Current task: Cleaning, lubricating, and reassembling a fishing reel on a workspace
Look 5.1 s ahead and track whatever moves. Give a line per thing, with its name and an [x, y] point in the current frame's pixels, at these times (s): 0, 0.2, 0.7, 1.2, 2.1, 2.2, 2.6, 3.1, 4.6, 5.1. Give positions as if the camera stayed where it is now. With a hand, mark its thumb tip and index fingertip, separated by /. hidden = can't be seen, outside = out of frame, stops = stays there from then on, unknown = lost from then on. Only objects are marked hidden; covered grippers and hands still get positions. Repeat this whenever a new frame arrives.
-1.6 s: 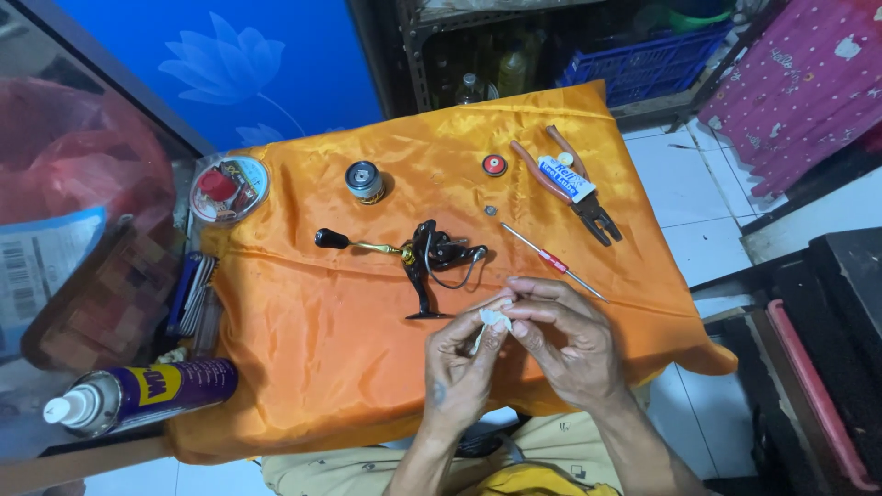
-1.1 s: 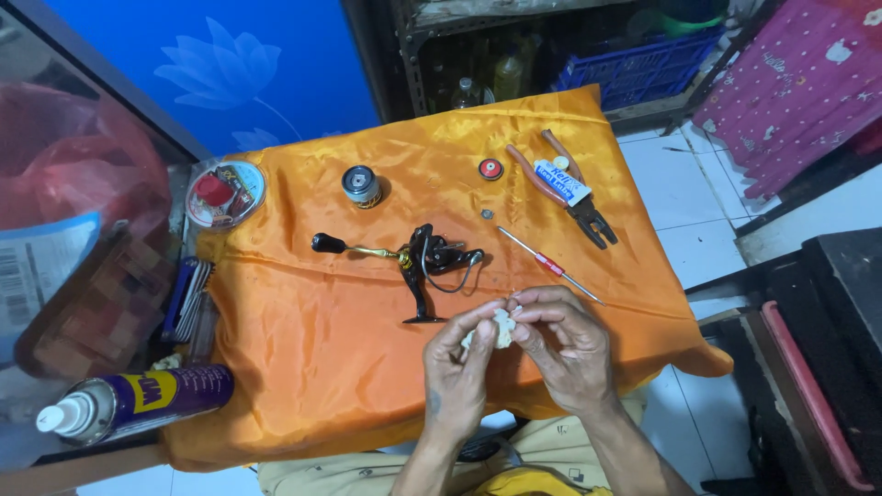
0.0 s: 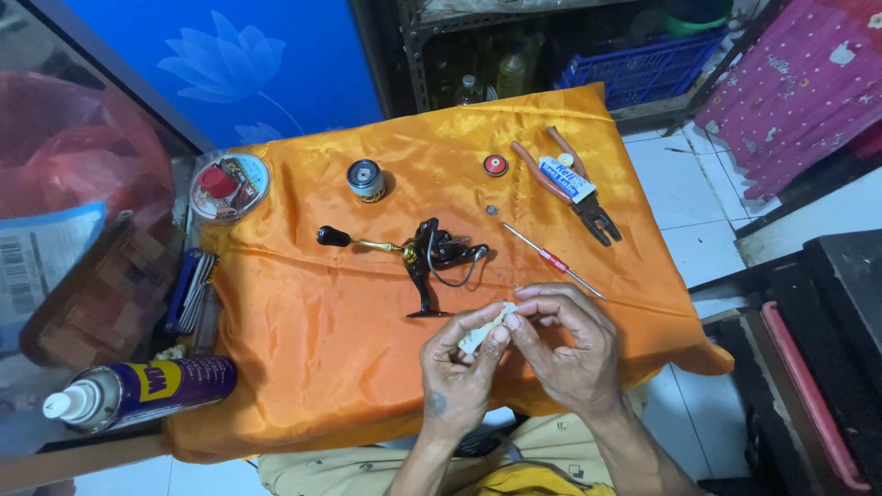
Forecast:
crumpled white tissue: [484, 332] [484, 329] [472, 356] [444, 348] [396, 359] [391, 356] [388, 354] hidden [294, 351] [308, 342]
small metal bearing: [509, 309] [505, 310] [494, 314] [475, 326] hidden hidden hidden hidden hidden hidden
WD-40 spray can: [152, 387] [152, 387] [152, 387] [152, 387] [152, 387] [152, 387] [152, 387] [104, 400] [343, 357] [353, 349]
left hand: [505, 336]/[503, 311] [497, 335]/[495, 311] [470, 334]/[481, 313] [465, 332]/[471, 327] [381, 328]/[380, 322] [377, 325]/[376, 318] [372, 322]/[370, 316] [324, 354]/[314, 338] [284, 318]/[281, 299] [298, 310]/[296, 291]
right hand: [512, 327]/[520, 317] [518, 321]/[519, 311] [507, 325]/[500, 310] [491, 352]/[484, 333] [516, 193]/[514, 161] [501, 207]/[500, 179] [371, 282]/[355, 221] [97, 439]/[45, 361] [296, 365]/[278, 305] [306, 355]/[291, 294]

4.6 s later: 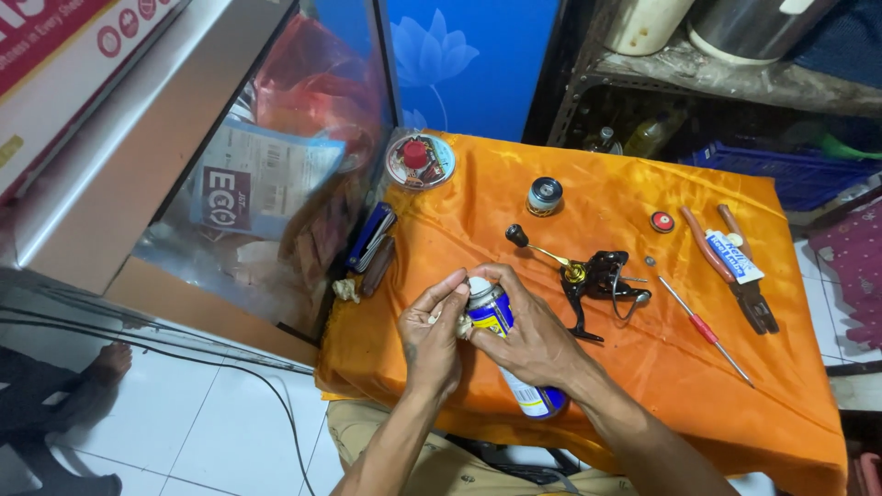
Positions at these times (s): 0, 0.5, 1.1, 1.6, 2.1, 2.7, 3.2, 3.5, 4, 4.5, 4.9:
crumpled white tissue: [463, 325] [471, 321] [471, 321] [470, 320] [470, 320] [487, 331] [486, 334] [487, 321] [488, 295] [343, 301] [343, 301]
small metal bearing: hidden hidden hidden hidden [476, 277] [487, 281] [496, 284] [489, 278] [456, 255] [469, 287] [568, 305]
WD-40 spray can: [513, 344] [519, 341] [518, 340] [517, 340] [525, 336] [343, 316] [324, 325] stops
left hand: [466, 293]/[460, 274] [474, 289]/[469, 271] [474, 288]/[468, 270] [475, 288]/[469, 272] [472, 283]/[467, 268] [493, 290]/[487, 283] [494, 300]/[485, 276] [481, 295]/[478, 269] [425, 295]/[440, 253] [465, 316]/[454, 277] [595, 370]/[589, 347]
right hand: [478, 338]/[474, 279] [486, 332]/[482, 273] [484, 331]/[481, 274] [483, 332]/[481, 273] [489, 328]/[493, 261] [334, 338]/[330, 274] [340, 358]/[340, 250] [494, 355]/[488, 339] [508, 310]/[506, 296] [443, 336]/[431, 311] [706, 345]/[709, 328]

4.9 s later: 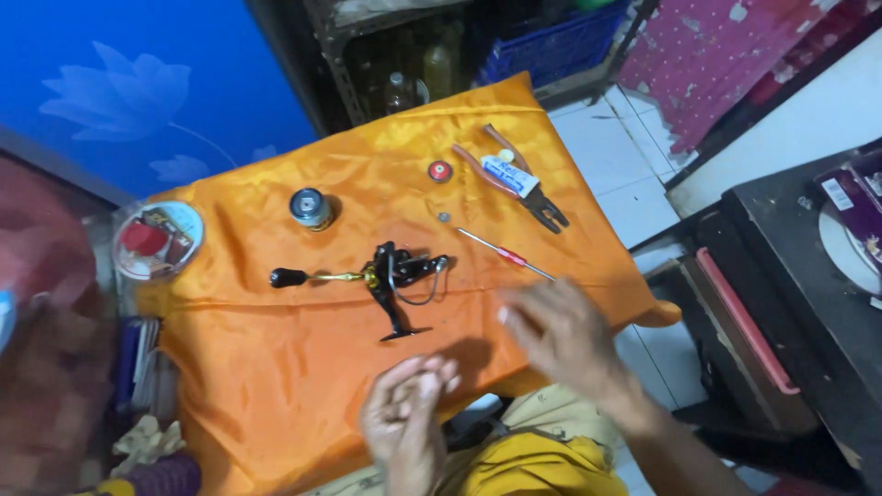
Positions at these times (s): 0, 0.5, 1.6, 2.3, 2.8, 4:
small metal bearing: [378, 336] [493, 293] stops
red-handled screwdriver: [511, 256] [540, 242] [551, 277] stops
left hand: [428, 385]/[416, 364] [495, 304]/[488, 282] [491, 300]/[492, 280] stops
right hand: [508, 316]/[503, 300] [541, 253]/[538, 237] [518, 288]/[525, 275] stops

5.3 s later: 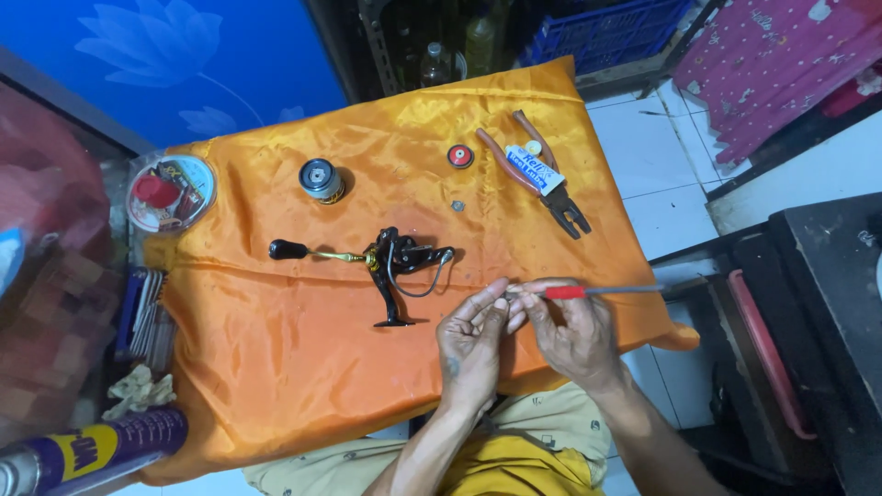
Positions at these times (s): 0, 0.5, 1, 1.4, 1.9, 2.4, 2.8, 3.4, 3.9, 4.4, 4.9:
red-handled screwdriver: [565, 292] [565, 282] [565, 280] [570, 284] [567, 284] [571, 281] [576, 278] [570, 281] [579, 279] [574, 282] [573, 289]

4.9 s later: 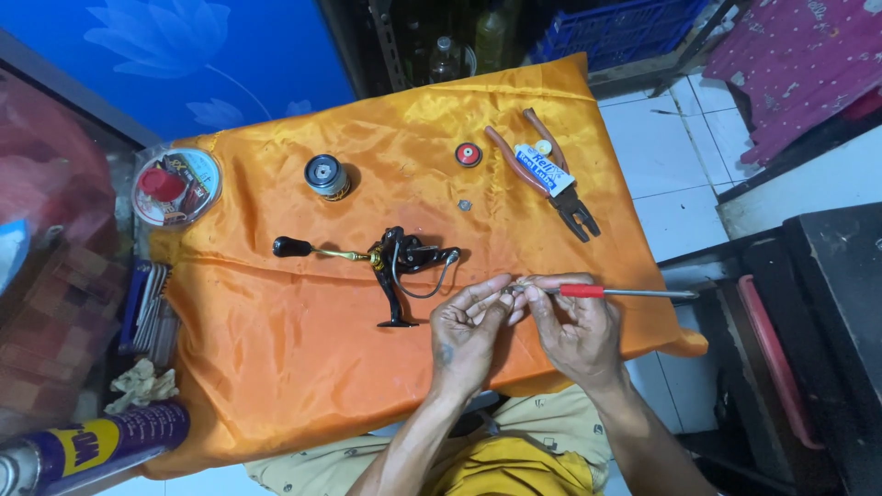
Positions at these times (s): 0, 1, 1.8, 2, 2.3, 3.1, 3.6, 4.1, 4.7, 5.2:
red-handled screwdriver: [582, 291] [577, 291] [572, 288] [573, 278] [570, 283] [569, 279] [583, 267] [586, 277] [572, 279] [573, 273]

